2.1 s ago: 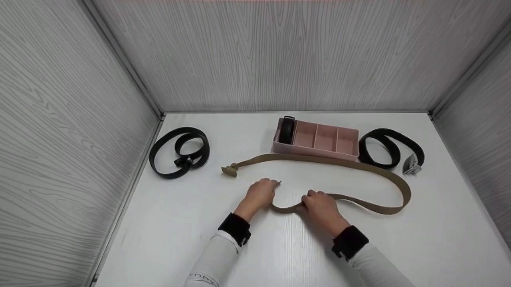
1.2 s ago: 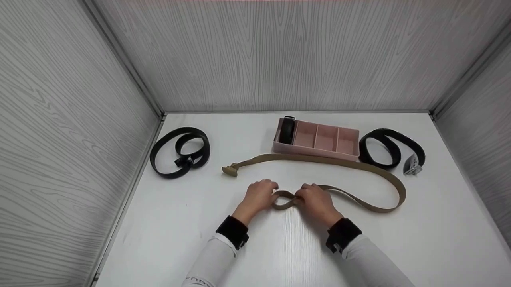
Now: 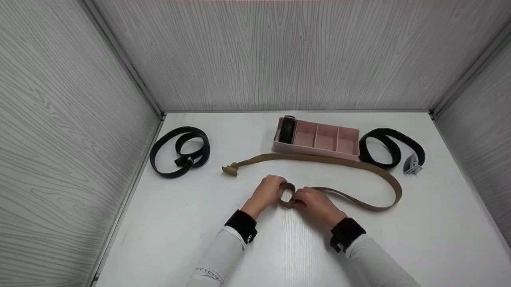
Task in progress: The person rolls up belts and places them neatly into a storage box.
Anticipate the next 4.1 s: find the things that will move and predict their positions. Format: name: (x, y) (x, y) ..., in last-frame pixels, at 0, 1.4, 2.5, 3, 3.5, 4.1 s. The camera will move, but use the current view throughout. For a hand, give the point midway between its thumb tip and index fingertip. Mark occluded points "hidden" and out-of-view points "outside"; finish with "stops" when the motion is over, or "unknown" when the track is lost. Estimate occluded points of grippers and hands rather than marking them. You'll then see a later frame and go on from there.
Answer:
left hand: (281, 184) (285, 188) (284, 199) (281, 198) (285, 198) (286, 198)

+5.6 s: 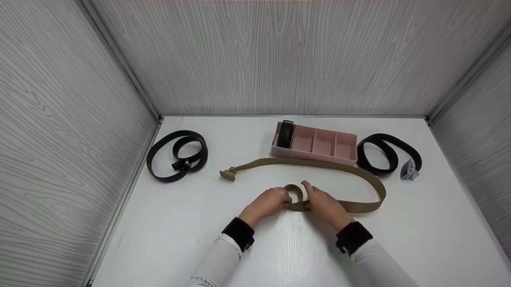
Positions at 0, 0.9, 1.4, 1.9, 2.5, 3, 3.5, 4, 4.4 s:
right hand: (298, 191) (294, 200) (293, 203) (292, 208) (293, 206) (305, 200) (299, 207) (294, 205) (295, 204)

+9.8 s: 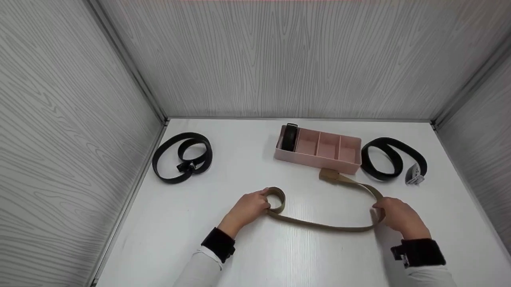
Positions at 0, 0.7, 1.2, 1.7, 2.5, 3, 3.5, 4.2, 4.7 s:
tan canvas belt: (307, 224) (301, 214) (297, 219) (296, 218) (295, 198) (296, 196) stops
left hand: (265, 205) (275, 202) (278, 211) (278, 211) (279, 210) stops
right hand: (374, 209) (317, 207) (302, 200) (299, 200) (297, 208) stops

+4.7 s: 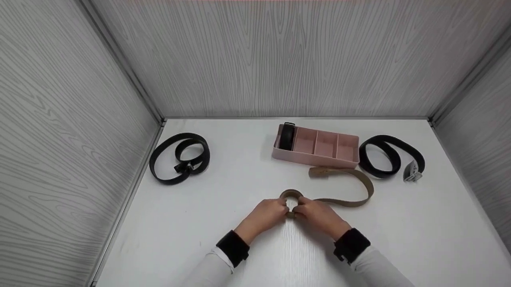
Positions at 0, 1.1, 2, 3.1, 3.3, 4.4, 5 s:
left hand: (280, 207) (280, 205) (280, 209) (284, 213) (285, 213) (284, 216) (285, 219)
right hand: (292, 210) (295, 207) (294, 212) (305, 206) (304, 209) (299, 214) (300, 212)

